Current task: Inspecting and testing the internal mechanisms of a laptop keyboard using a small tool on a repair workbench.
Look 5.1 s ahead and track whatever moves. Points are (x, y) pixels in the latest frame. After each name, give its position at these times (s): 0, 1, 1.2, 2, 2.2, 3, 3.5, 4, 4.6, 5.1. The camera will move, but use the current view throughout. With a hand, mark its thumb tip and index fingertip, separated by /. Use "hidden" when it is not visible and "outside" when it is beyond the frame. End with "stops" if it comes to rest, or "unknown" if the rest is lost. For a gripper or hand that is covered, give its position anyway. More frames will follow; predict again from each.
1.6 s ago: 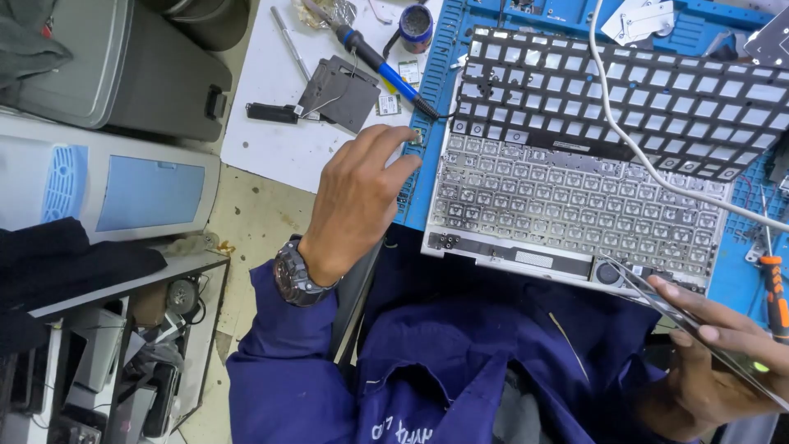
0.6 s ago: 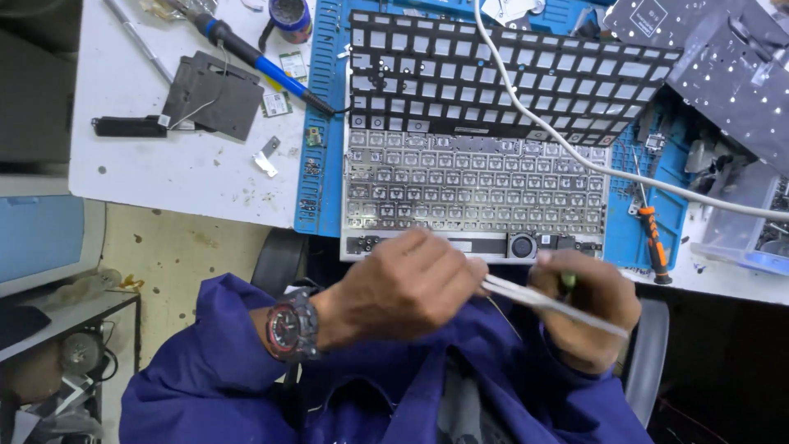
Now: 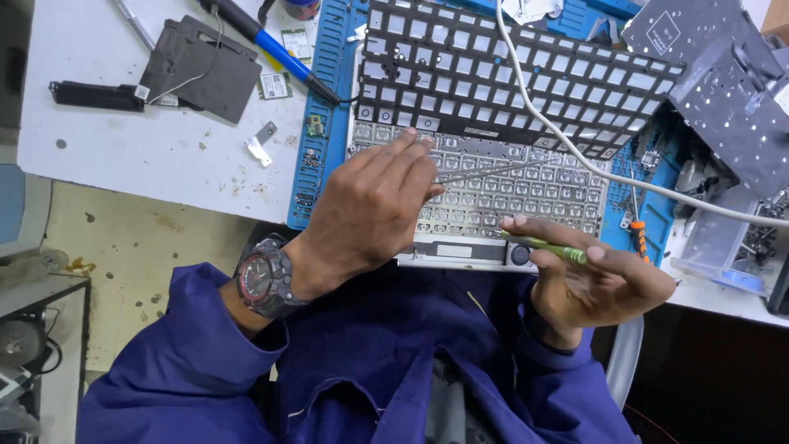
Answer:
small green screwdriver: (545, 247) (527, 235) (527, 235) hidden hidden (519, 433) (551, 295) (528, 240) (518, 235) (511, 240)
right hand: (543, 254)/(603, 266) (516, 238)/(568, 250) (518, 239)/(569, 250) (508, 416)/(500, 413) (514, 420)/(503, 416) (495, 436)/(477, 397) (533, 322)/(606, 307) (524, 246)/(577, 255) (514, 241)/(564, 252) (495, 232)/(543, 250)

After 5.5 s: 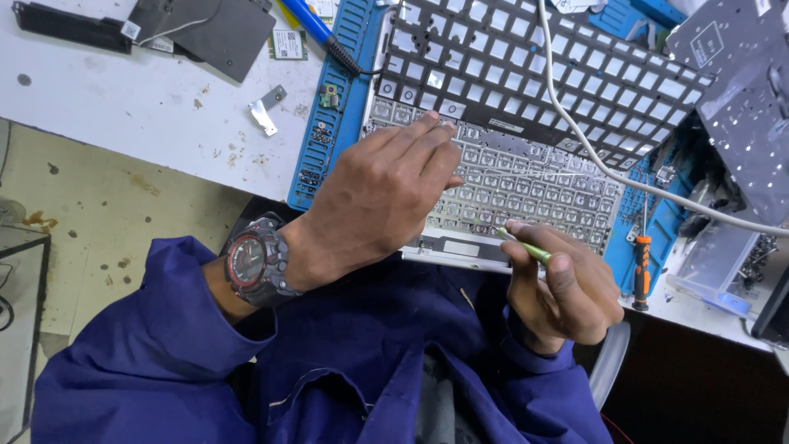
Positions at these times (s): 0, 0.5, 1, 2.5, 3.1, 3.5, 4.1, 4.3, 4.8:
long metal tweezers: (505, 173) (502, 173) (500, 175) (499, 176) (513, 199) (583, 336) (611, 293) (609, 288) (607, 296)
small green screwdriver: (525, 245) (533, 241) (533, 242) (545, 235) (607, 259) (608, 271) (611, 288) (609, 284) (606, 293)
left hand: (466, 175)/(449, 160) (463, 174)/(448, 159) (457, 176)/(446, 159) (461, 177)/(448, 157) (477, 205)/(462, 184) (521, 312)/(514, 256) (496, 242)/(484, 224) stops
right hand: (508, 246)/(561, 264) (521, 234)/(576, 249) (550, 247)/(571, 242) (559, 241)/(588, 234) (591, 259)/(626, 239) (547, 327)/(539, 305) (572, 275)/(592, 266) (569, 275)/(591, 264) (568, 276)/(587, 274)

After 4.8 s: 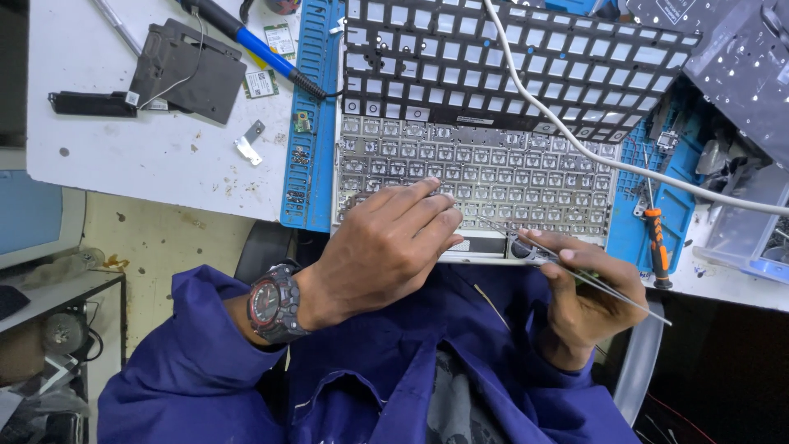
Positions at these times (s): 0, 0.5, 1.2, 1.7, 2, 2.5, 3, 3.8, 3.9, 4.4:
long metal tweezers: (589, 277) (564, 315) (582, 305) (580, 306) (585, 308) (555, 377) (472, 179) (452, 168) stops
small green screwdriver: (588, 274) hidden hidden hidden hidden hidden (556, 279) (493, 245) stops
left hand: (460, 234)/(455, 218) (470, 245)/(456, 242) (247, 176)/(279, 167) (251, 180)/(282, 168) (253, 174)/(282, 161) (518, 345)/(515, 314) (427, 188)/(423, 180) (420, 176)/(409, 166) stops
right hand: (547, 261)/(568, 257) (526, 308)/(544, 298) (565, 288)/(576, 293) (565, 291)/(587, 294) (574, 288)/(590, 297) (501, 347)/(510, 330) (564, 288)/(606, 274) (488, 248)/(534, 251) (483, 246)/(528, 246) (480, 247)/(529, 255)

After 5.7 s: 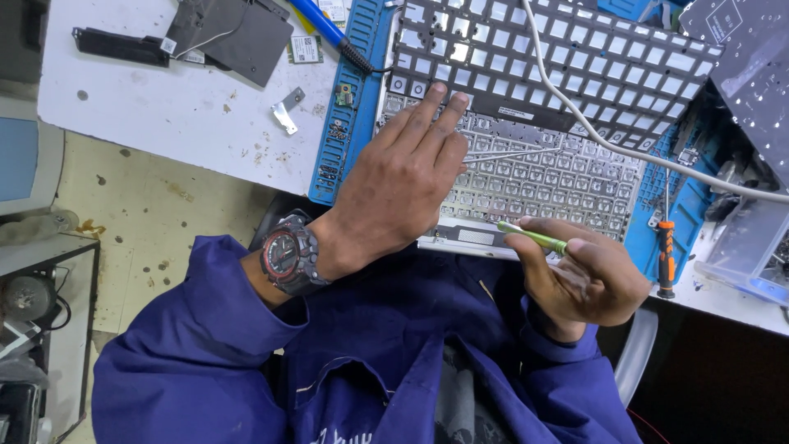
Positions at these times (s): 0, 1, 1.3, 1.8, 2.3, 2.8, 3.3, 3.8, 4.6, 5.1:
long metal tweezers: (499, 155) (499, 155) (498, 157) (498, 155) (497, 157) (519, 177) (612, 301) (599, 279) stops
small green screwdriver: (534, 237) (527, 230) (521, 233) (525, 232) (537, 234) (595, 238) (632, 305) (628, 296) (628, 293) (623, 290)
left hand: (466, 159)/(455, 147) (461, 160)/(453, 147) (456, 158)/(452, 147) (465, 162)/(453, 149) (464, 163)/(453, 150) (476, 177)/(469, 176) (512, 249)/(528, 214) (474, 206)/(515, 197) (467, 209)/(512, 201) (470, 208)/(507, 202)
right hand: (514, 239)/(582, 256) (516, 233)/(562, 238) (511, 237)/(554, 238) (520, 246)/(554, 241) (543, 241)/(572, 224) (579, 241)/(609, 219) (589, 301)/(590, 281) (586, 284)/(597, 274) (588, 280)/(601, 272) (579, 280)/(595, 270)

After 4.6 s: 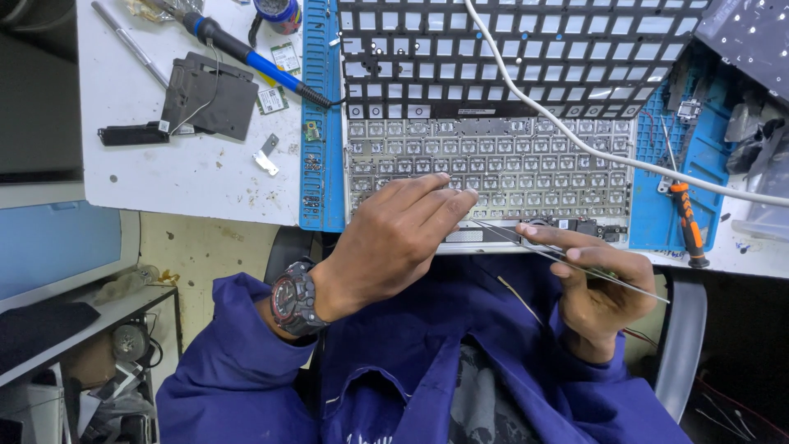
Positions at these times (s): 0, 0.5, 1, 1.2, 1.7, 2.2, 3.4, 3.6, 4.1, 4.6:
long metal tweezers: (571, 263) (567, 262) (571, 271) (567, 285) (583, 307) (588, 293) (567, 334) (575, 340) (481, 177) (458, 158)
small green screwdriver: (604, 274) (599, 271) hidden hidden hidden hidden (587, 317) (580, 301) (560, 256) (470, 221)
left hand: (431, 215)/(472, 199) (434, 213)/(468, 201) (458, 222)/(468, 202) (466, 231)/(467, 214) (458, 234)/(448, 230) (262, 185)/(297, 168) (521, 337)/(517, 280) (531, 301)/(526, 295) (412, 186)/(431, 173) (400, 170)/(420, 151)
right hand: (559, 267)/(575, 256) (552, 267)/(568, 255) (560, 272)/(569, 265) (562, 297)/(561, 285) (563, 315)/(580, 301) (590, 297)/(596, 289) (531, 330)/(548, 320) (532, 320)/(547, 311) (592, 265)/(598, 245) (476, 230)/(518, 226)

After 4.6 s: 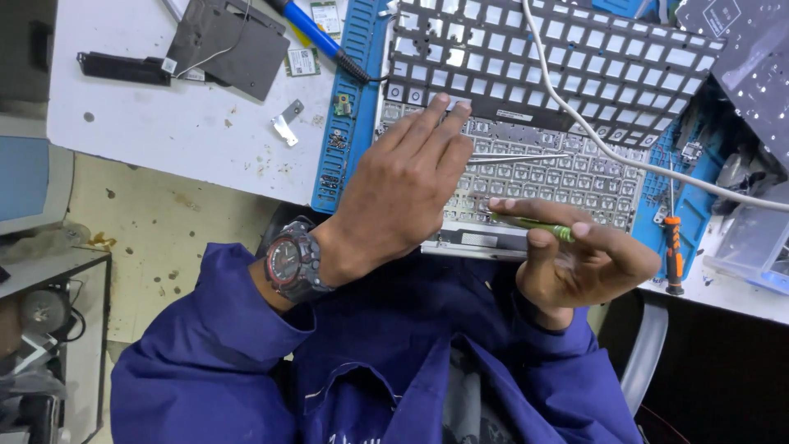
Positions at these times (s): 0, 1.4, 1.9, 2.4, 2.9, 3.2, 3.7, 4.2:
long metal tweezers: (505, 159) (506, 159) (502, 158) (501, 158) (499, 159) (500, 159) (512, 174) (581, 284)
small green screwdriver: (534, 226) (503, 225) (504, 216) (509, 222) (506, 221) (502, 223) (589, 230) hidden
left hand: (444, 162)/(463, 145) (447, 163)/(461, 148) (444, 164)/(462, 146) (445, 162)/(463, 144) (443, 164)/(461, 146) (443, 164)/(462, 146) (458, 173)/(474, 158) (498, 269)/(518, 202)
right hand: (540, 236)/(587, 238) (505, 214)/(533, 231) (512, 213)/(542, 219) (531, 228)/(534, 234) (521, 227)/(542, 226) (509, 226)/(525, 229) (585, 234)/(602, 215) (551, 284)/(559, 262)

